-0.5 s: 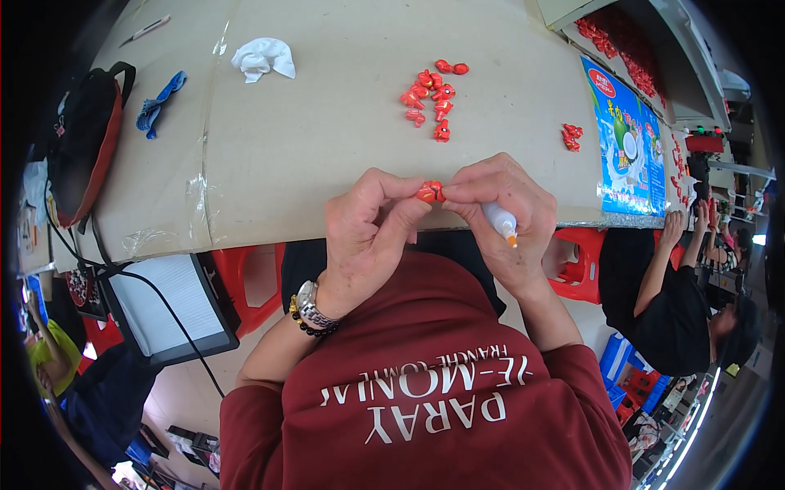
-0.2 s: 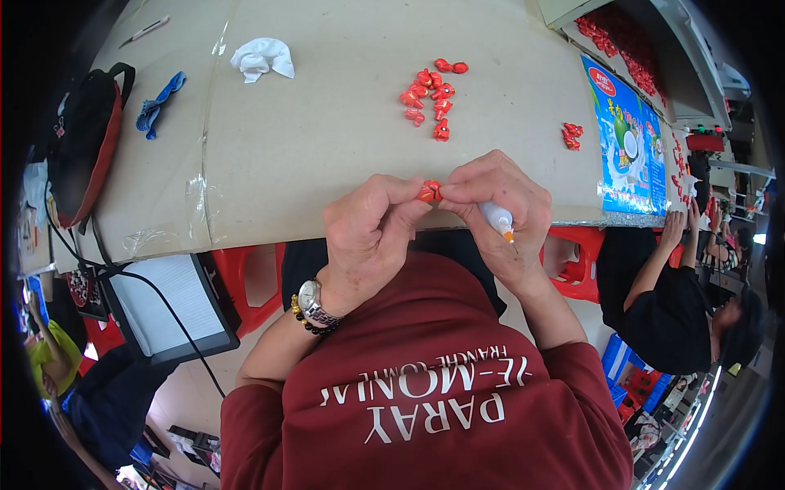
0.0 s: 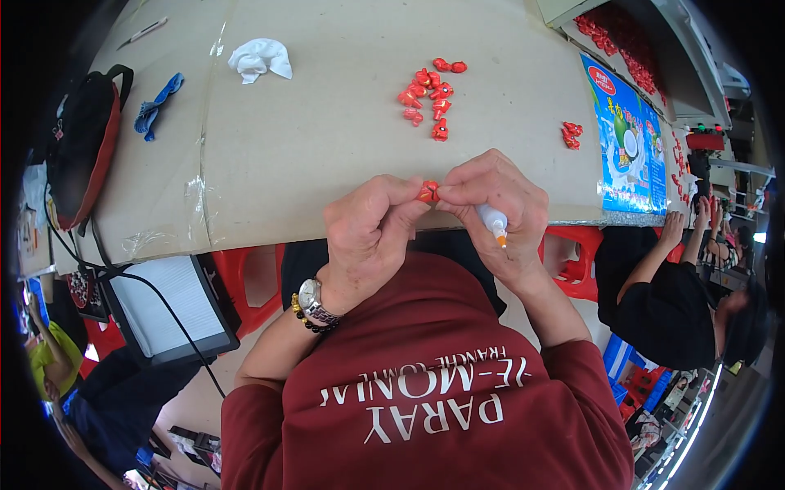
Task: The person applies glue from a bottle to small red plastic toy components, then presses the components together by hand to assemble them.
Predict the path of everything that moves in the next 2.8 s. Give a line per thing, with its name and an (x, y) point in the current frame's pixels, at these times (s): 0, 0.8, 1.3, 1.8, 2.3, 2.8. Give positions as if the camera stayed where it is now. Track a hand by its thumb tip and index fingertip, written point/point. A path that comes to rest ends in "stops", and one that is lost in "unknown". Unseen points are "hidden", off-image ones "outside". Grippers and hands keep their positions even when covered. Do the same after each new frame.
white glue bottle with orange tip: (493, 219) (486, 222) (497, 195) (493, 189) stops
left hand: (418, 196)/(420, 191) (415, 196)/(417, 187) (408, 182)/(417, 188) stops
right hand: (445, 203)/(453, 193) (442, 202)/(448, 192) (443, 190)/(445, 176) (439, 185)/(445, 175) stops

